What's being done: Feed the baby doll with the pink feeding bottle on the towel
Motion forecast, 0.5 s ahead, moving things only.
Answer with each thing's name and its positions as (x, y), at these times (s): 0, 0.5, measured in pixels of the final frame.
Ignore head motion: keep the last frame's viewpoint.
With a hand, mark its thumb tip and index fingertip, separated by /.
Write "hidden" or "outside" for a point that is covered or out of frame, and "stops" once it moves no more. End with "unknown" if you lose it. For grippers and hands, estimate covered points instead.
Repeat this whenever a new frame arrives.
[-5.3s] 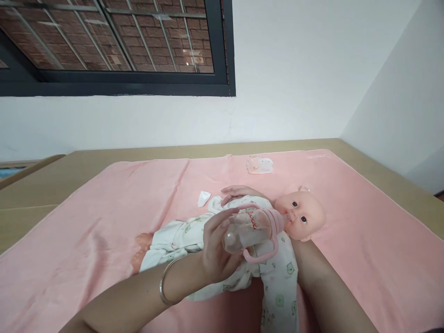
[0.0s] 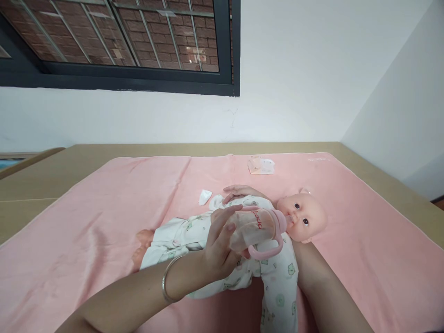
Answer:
right hand: (256, 221)/(234, 196) (274, 218)/(236, 196)

